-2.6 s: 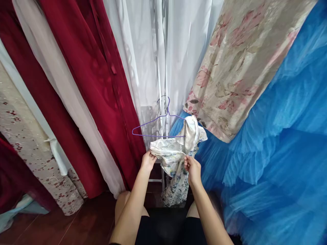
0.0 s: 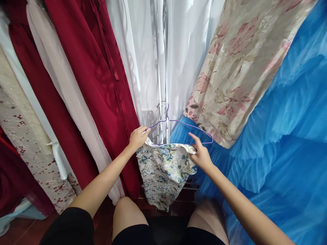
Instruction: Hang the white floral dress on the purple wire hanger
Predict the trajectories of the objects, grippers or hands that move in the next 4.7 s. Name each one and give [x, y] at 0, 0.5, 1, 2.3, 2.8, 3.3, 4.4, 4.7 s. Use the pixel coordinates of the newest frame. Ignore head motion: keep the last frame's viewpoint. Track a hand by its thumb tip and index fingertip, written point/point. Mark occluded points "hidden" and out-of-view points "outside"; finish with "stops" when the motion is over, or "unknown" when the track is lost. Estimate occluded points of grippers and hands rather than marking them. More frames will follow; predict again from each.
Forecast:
white dress with blue flowers: [165, 171] [170, 166] [169, 167] hidden [158, 167] [157, 168] [162, 164] [163, 165]
purple wire hanger: [171, 132] [166, 132] [165, 132] hidden [161, 132] stops
left hand: [150, 129]/[150, 131] [140, 126]/[141, 126] [134, 135]/[135, 136] unknown
right hand: [190, 150]/[190, 134] [196, 143]/[197, 144] [202, 135]/[185, 137] [201, 196]/[186, 184] [175, 175]/[176, 181] [164, 171]/[165, 173] [163, 139]/[163, 146] [163, 130]/[163, 136]

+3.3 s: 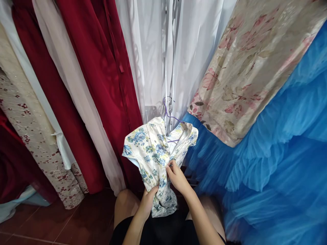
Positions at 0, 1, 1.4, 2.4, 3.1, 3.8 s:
white dress with blue flowers: [159, 163] [166, 159] [168, 161] [172, 172] [189, 161] [163, 155]
left hand: [159, 185]/[157, 177] [168, 182]/[168, 186] [165, 159]/[165, 154] unknown
right hand: [167, 167]/[168, 169] [168, 134]/[168, 142] [169, 125]/[168, 132] [164, 171]/[165, 167] [206, 134]/[209, 136] [184, 127]/[181, 126]

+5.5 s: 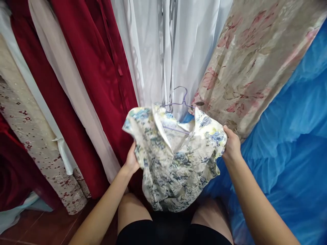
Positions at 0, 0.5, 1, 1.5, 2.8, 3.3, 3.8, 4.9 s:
white dress with blue flowers: [175, 162] [176, 167] [171, 163] [174, 164] [177, 158] [198, 161] [190, 194] [172, 162]
purple wire hanger: [179, 119] [176, 129] stops
left hand: [137, 139]/[149, 142] [160, 172]/[157, 165] [164, 181]/[161, 172] [175, 182]/[176, 182] unknown
right hand: [219, 126]/[217, 130] [215, 141]/[217, 137] [175, 169]/[177, 179] [177, 171]/[174, 177] [178, 153]/[176, 157] [206, 163]/[204, 159] [195, 177]/[188, 175] [204, 142]/[210, 126]

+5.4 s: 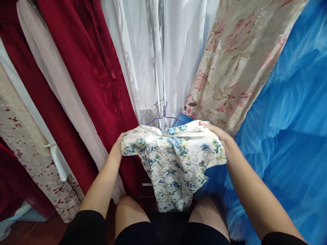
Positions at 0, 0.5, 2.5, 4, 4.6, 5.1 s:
white dress with blue flowers: [172, 163] [165, 167] [155, 166] [159, 160] [162, 163] [157, 155]
purple wire hanger: [166, 127] [164, 131] [158, 130] stops
left hand: [135, 129]/[138, 131] [125, 137]/[133, 135] [151, 175]/[151, 169] [167, 179]/[167, 183] [151, 139]/[152, 130] [129, 122]/[133, 125]
right hand: [196, 123]/[192, 131] [206, 130]/[190, 135] [164, 166]/[166, 171] [166, 157]/[166, 160] [160, 134]/[162, 138] [161, 148]/[164, 151]

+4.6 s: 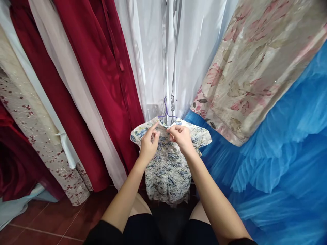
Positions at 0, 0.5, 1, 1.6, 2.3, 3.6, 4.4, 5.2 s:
white dress with blue flowers: [169, 160] [164, 151] [171, 157] [182, 181] [187, 164] [168, 158] [173, 172] [171, 164]
purple wire hanger: [168, 125] [168, 125] [168, 125] [168, 125] [168, 125] [167, 127] [149, 135] [180, 124]
left hand: [159, 134]/[159, 126] [136, 116]/[140, 119] [141, 139]/[143, 142] [188, 154]/[190, 157] [170, 162]/[166, 167] [143, 116]/[141, 123] [146, 116]/[144, 125] [139, 138]/[151, 139]
right hand: [168, 130]/[170, 134] [167, 144]/[170, 148] [171, 159]/[174, 164] [184, 170]/[184, 168] [205, 126]/[206, 127] [197, 129]/[195, 132] [197, 156]/[181, 154] [216, 134]/[211, 139]

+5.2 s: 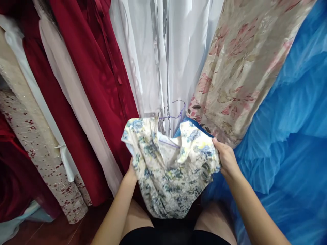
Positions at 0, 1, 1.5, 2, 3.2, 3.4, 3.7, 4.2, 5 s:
white dress with blue flowers: [170, 170] [169, 167] [175, 166] [171, 162] [180, 164] [189, 172] [180, 193] [186, 193] [175, 169]
purple wire hanger: [175, 131] [168, 134] stops
left hand: [138, 146]/[150, 146] [164, 184]/[157, 173] [168, 185]/[162, 179] [174, 191]/[178, 191] [150, 161]/[150, 161] [160, 163]/[161, 164] [174, 165]/[176, 165] [162, 193]/[159, 194] [146, 162]/[146, 164]
right hand: [210, 138]/[206, 143] [168, 177]/[172, 189] [175, 177]/[175, 188] [177, 134]/[177, 140] [188, 162]/[187, 166] [202, 166]/[201, 170] [178, 172]/[172, 175] [200, 172]/[195, 169] [190, 130]/[188, 128]

